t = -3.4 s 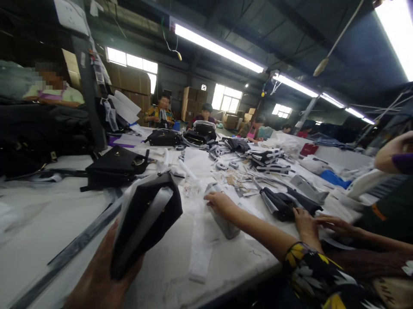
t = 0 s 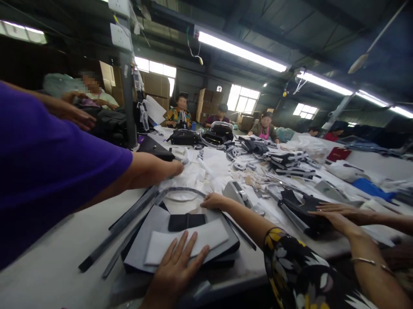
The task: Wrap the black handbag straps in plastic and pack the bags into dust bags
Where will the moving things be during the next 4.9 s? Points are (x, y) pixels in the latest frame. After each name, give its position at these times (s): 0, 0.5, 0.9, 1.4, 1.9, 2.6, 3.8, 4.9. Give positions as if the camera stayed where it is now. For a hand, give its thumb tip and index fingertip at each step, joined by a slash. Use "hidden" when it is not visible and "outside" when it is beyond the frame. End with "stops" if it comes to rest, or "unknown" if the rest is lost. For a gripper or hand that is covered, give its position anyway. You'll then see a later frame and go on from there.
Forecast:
black handbag with white protective padding: (182, 240) (185, 239) (180, 239) (183, 240) (185, 232) (185, 232) (179, 238) (184, 237)
translucent plastic wrapping strip: (205, 207) (210, 190) (215, 227) (215, 231) (215, 227) (212, 237) (216, 253) (213, 252)
left hand: (188, 258)/(209, 246) (185, 257)/(208, 247) (189, 256)/(209, 244) (188, 256)/(207, 242) (183, 255)/(205, 237) (185, 252)/(205, 232) (190, 253)/(209, 241) (189, 256)/(208, 243)
right hand: (201, 202)/(203, 203) (208, 198)/(208, 181) (222, 232)/(212, 215) (226, 276)/(218, 278) (210, 287)/(207, 266) (206, 288)/(207, 269) (199, 226)/(204, 223) (220, 222)/(208, 225)

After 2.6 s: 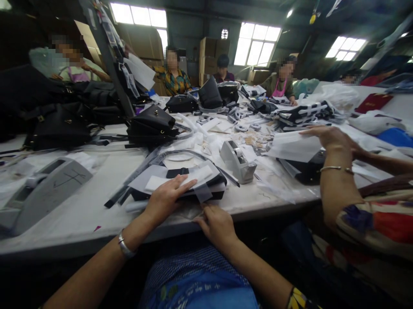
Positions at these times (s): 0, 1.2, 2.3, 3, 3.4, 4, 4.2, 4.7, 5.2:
translucent plastic wrapping strip: (203, 186) (206, 196) (204, 197) (201, 209) (202, 201) (202, 203) (203, 204) (203, 211) (204, 229)
left hand: (180, 196)/(195, 181) (183, 196)/(198, 187) (182, 198)/(197, 189) (184, 206)/(200, 189) (188, 204)/(199, 189) (193, 200)/(199, 190) (193, 200)/(200, 190) stops
right hand: (197, 218)/(199, 207) (190, 178)/(197, 177) (211, 175)/(201, 178) (212, 204)/(203, 198) (212, 202)/(203, 200) (209, 203)/(204, 200) (209, 199)/(204, 200) (206, 235)/(196, 233) (209, 263)/(196, 258)

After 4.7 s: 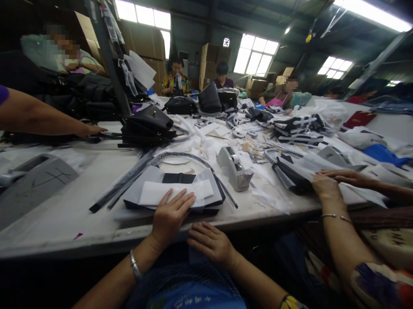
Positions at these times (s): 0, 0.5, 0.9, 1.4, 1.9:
translucent plastic wrapping strip: (197, 219) (198, 241) (198, 197) (199, 198) (203, 196)
right hand: (199, 246)/(189, 243) (202, 280)/(188, 273) (202, 195)/(189, 192) (197, 188)/(199, 184) (199, 182)/(198, 170)

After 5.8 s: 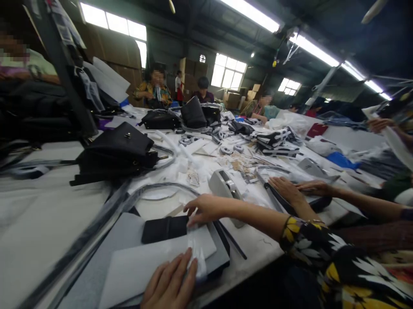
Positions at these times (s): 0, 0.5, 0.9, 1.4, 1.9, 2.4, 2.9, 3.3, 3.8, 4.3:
black handbag with white protective padding: (155, 257) (158, 262) (156, 259) (163, 252) (162, 247) (152, 238) (148, 221) (151, 220) (150, 216) (135, 214)
translucent plastic wrapping strip: (197, 251) (199, 255) (196, 254) (197, 253) (195, 244) (177, 222) (162, 199) (168, 199) (167, 197) (148, 191)
translucent plastic wrapping strip: hidden hidden hidden hidden hidden (227, 231) (222, 225) (222, 236) (207, 197) (208, 212)
left hand: (185, 281)/(197, 261) (186, 281)/(199, 259) (158, 297)/(185, 271) (125, 286)/(150, 261) (129, 297)/(146, 267) (127, 286)/(129, 260) (119, 258)/(105, 237) (122, 257)/(110, 236) (121, 256)/(107, 234) (110, 254)/(84, 236)
right hand: (191, 222)/(185, 211) (193, 218)/(188, 212) (203, 278)/(193, 254) (205, 281)/(193, 261) outside outside (223, 234)/(224, 231) (228, 213)/(225, 214) (208, 160)/(210, 159) (202, 217)/(191, 214)

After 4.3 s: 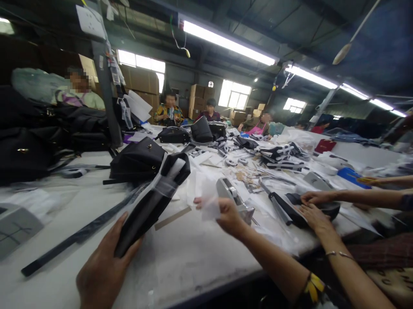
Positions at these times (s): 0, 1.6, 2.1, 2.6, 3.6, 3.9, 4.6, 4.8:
black handbag with white protective padding: (154, 203) (196, 259) (195, 258) (204, 254) (200, 256) (199, 255) (197, 258) (197, 259)
translucent plastic wrapping strip: (165, 186) (233, 259) (230, 253) stops
translucent plastic wrapping strip: (210, 197) hidden (187, 204) (174, 291) (165, 282) (159, 288) outside (150, 306)
left hand: (134, 232)/(121, 212) (174, 289)/(194, 279) (176, 287)/(194, 276) (179, 294)/(188, 279) (174, 287)/(178, 267) (174, 290)/(177, 265) (166, 283)/(176, 262) (168, 283)/(176, 264)

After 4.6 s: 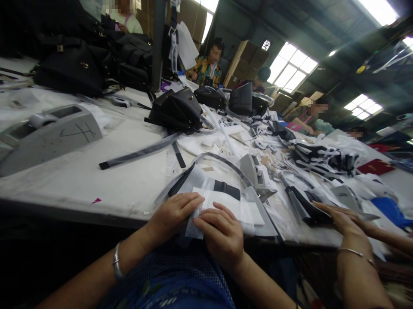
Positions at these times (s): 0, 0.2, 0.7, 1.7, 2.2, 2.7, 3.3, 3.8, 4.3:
translucent plastic wrapping strip: (196, 218) (195, 215) (195, 218) (198, 201) (203, 202) (191, 220) (190, 272) (200, 200) (201, 192)
left hand: (192, 210)/(203, 200) (193, 210)/(202, 201) (184, 222)/(206, 201) (188, 213)/(203, 207) (191, 213)/(205, 206) (191, 213)/(206, 207) (192, 215)/(206, 208) (187, 212)/(198, 207) (200, 216)/(207, 201)
right hand: (205, 223)/(192, 224) (199, 228)/(189, 228) (206, 242)/(192, 230) (202, 180)/(206, 189) (218, 209)/(211, 201) (190, 238)/(183, 237) (196, 262)/(182, 256) (201, 194)/(200, 196) (201, 190)/(204, 172)

